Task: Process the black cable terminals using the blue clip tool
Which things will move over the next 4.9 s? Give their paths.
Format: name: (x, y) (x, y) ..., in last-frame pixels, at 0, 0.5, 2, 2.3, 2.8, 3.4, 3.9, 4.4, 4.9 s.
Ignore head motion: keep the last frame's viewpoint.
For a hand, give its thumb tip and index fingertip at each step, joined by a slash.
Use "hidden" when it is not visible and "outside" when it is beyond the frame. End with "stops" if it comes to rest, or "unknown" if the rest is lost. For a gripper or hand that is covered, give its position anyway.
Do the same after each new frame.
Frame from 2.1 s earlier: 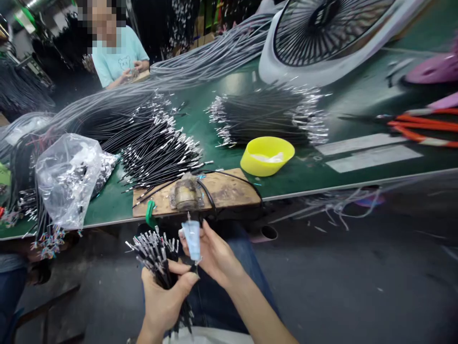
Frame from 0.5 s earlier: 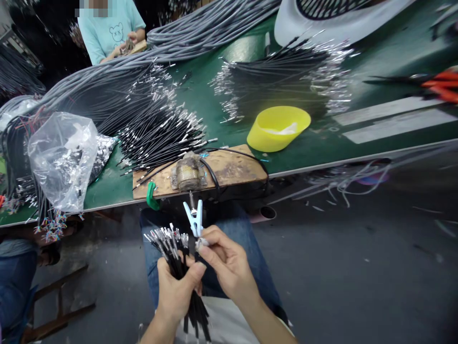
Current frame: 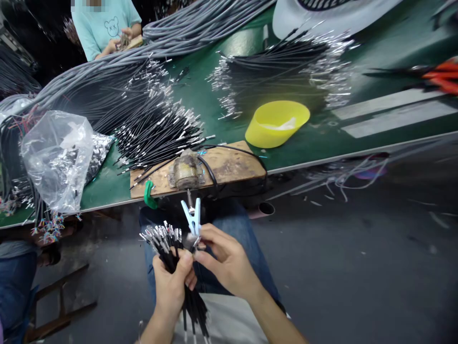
bundle of black cables with silver tips: (172, 264) (167, 260) (169, 268) (171, 265) (173, 263) (162, 257) (163, 257) (167, 263) (157, 256)
left hand: (186, 250)/(190, 264) (198, 260)/(192, 262) (188, 255)/(188, 261) (189, 255)/(194, 266) (196, 254)/(196, 266) (194, 255)/(188, 256) (195, 252)/(189, 255) (193, 258)/(194, 264) (189, 249)/(186, 250)
right hand: (196, 244)/(193, 247) (199, 219)/(193, 230) (195, 243)/(195, 259) (194, 239)/(190, 252) (197, 241)/(197, 252) (196, 199)/(182, 215) (208, 199)/(190, 212) (203, 244)/(198, 247) (195, 198)/(179, 221)

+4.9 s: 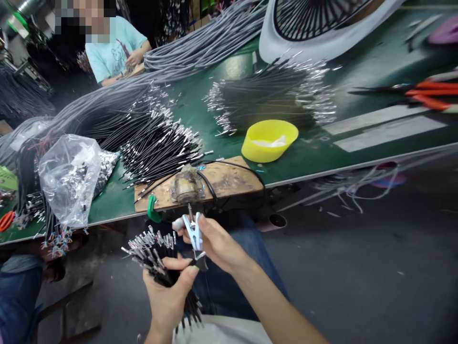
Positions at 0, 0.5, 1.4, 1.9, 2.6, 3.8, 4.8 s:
bundle of black cables with silver tips: (162, 271) (165, 274) (176, 288) (179, 285) (171, 279) (173, 278) (160, 268)
left hand: (193, 264)/(190, 265) (197, 269)/(195, 270) (193, 273)/(198, 288) (203, 276)/(199, 296) (203, 278)/(199, 280) (194, 274)/(193, 287) (190, 260)/(189, 262)
right hand: (195, 213)/(181, 236) (211, 219)/(195, 231) (200, 262)/(197, 279) (198, 260)/(203, 273) (198, 244)/(200, 253) (203, 277)/(192, 263) (197, 213)/(181, 228)

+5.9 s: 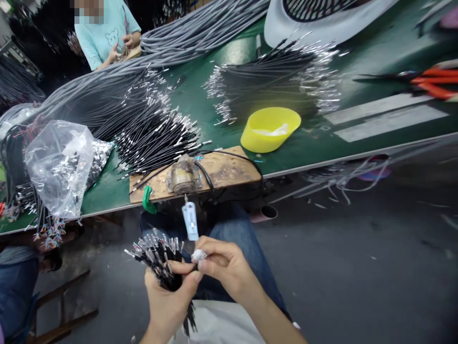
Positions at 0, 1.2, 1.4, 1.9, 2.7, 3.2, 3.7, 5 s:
bundle of black cables with silver tips: (167, 272) (172, 272) (172, 270) (173, 272) (168, 270) (170, 267) (157, 270) (175, 273)
left hand: (198, 267)/(197, 273) (190, 258)/(193, 271) (189, 258)/(197, 274) (191, 260)/(195, 270) (186, 256)/(192, 276) (192, 267)/(198, 281) (189, 269)/(188, 269) (197, 269)/(200, 283)
right hand: (197, 262)/(194, 267) (191, 247)/(189, 261) (191, 243)/(189, 255) (196, 246)/(198, 260) (199, 246)/(198, 260) (202, 259)/(201, 270) (197, 214)/(192, 228) (185, 260)/(185, 262)

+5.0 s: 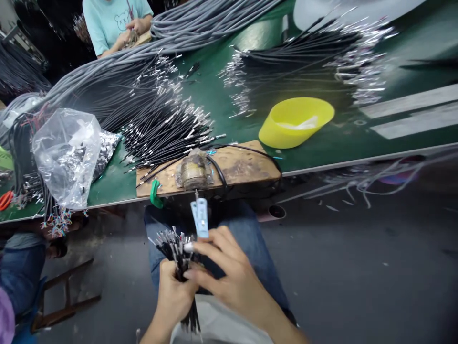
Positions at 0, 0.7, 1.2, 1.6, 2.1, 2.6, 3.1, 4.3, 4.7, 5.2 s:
bundle of black cables with silver tips: (181, 268) (179, 270) (180, 268) (176, 264) (169, 260) (169, 256) (182, 264) (182, 267) (183, 269) (175, 261)
left hand: (204, 265)/(207, 279) (197, 256)/(200, 268) (198, 258)/(204, 275) (201, 258)/(205, 267) (199, 257)/(196, 257) (198, 250)/(197, 251) (206, 263)/(209, 277) (200, 257)/(210, 273) (212, 262)/(212, 277) (208, 261)/(205, 261)
right hand: (194, 257)/(193, 258) (206, 252)/(200, 262) (202, 248)/(203, 260) (208, 248)/(203, 256) (206, 198)/(190, 213) (219, 192)/(208, 216) (195, 254)/(194, 259) (211, 244)/(205, 252) (211, 247)/(212, 262) (205, 234)/(205, 240)

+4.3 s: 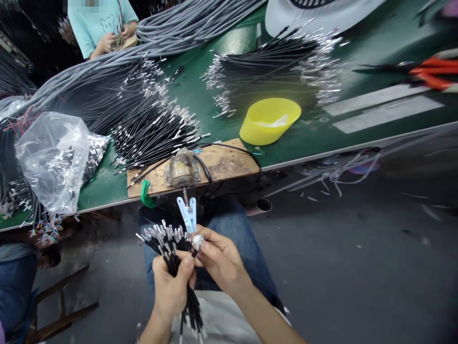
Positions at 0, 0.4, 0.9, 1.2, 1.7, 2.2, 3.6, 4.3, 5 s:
bundle of black cables with silver tips: (174, 265) (175, 266) (167, 260) (158, 257) (159, 256) (173, 262) (167, 263) (156, 254) (174, 265)
left hand: (189, 253)/(201, 268) (201, 257)/(202, 271) (198, 256)/(195, 257) (190, 251)/(186, 250) (194, 248)/(187, 249) (197, 257)/(200, 257) (190, 253)/(196, 260) (186, 241)/(185, 242) (200, 260)/(206, 271)
right hand: (199, 239)/(194, 248) (199, 242)/(201, 257) (192, 230)/(194, 236) (193, 194)/(175, 205) (206, 196)/(195, 216) (183, 254)/(181, 256) (195, 242)/(194, 251) (185, 190)/(178, 211) (189, 252)/(188, 259)

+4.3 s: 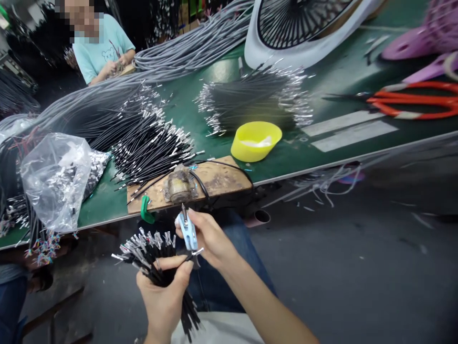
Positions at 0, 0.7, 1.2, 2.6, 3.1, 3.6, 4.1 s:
bundle of black cables with silver tips: (159, 272) (177, 284) (175, 284) (158, 277) (162, 275) (178, 287) (175, 287)
left hand: (188, 258)/(187, 260) (203, 278)/(210, 290) (193, 271)/(199, 287) (192, 269)/(187, 269) (193, 266)/(189, 268) (201, 285)/(208, 298) (189, 272)/(192, 291)
right hand: (185, 207)/(179, 227) (191, 271)/(190, 278) (201, 260)/(199, 275) (190, 214)/(177, 223) (203, 209)/(193, 228) (184, 265)/(183, 274) (197, 261)/(193, 279)

